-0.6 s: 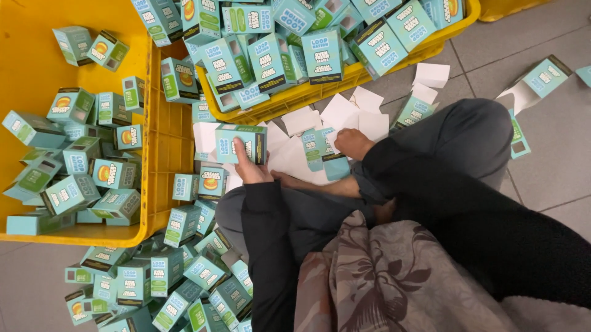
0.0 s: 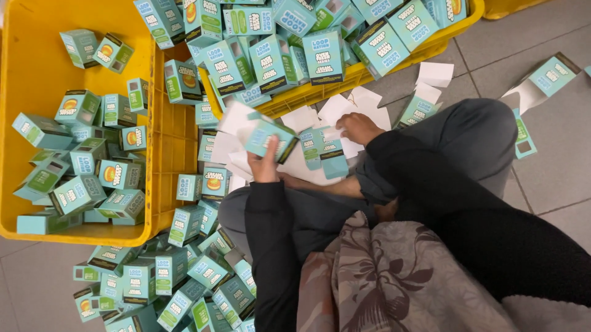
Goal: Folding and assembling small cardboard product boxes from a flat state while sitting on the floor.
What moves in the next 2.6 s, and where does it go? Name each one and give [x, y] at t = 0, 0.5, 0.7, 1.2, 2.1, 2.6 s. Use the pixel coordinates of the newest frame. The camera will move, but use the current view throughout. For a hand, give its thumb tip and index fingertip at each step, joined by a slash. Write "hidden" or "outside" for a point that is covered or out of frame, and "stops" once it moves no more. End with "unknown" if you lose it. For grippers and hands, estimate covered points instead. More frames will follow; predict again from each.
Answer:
teal cardboard product box: [268, 139] [297, 135] [299, 129] [304, 135] [311, 132] [303, 132]
white cardboard insert: hidden [344, 121] [354, 121] [321, 132] [324, 139] hidden
left hand: [275, 134]/[257, 133] [311, 145]/[286, 128] [312, 143]/[287, 125] [311, 147]/[292, 128] [310, 139]/[297, 129] [301, 134]/[291, 131]
right hand: [343, 134]/[337, 127] [345, 131]/[346, 114] [356, 132]/[352, 104] [329, 140]/[313, 126] [328, 126]/[327, 135] [318, 131]/[321, 140]

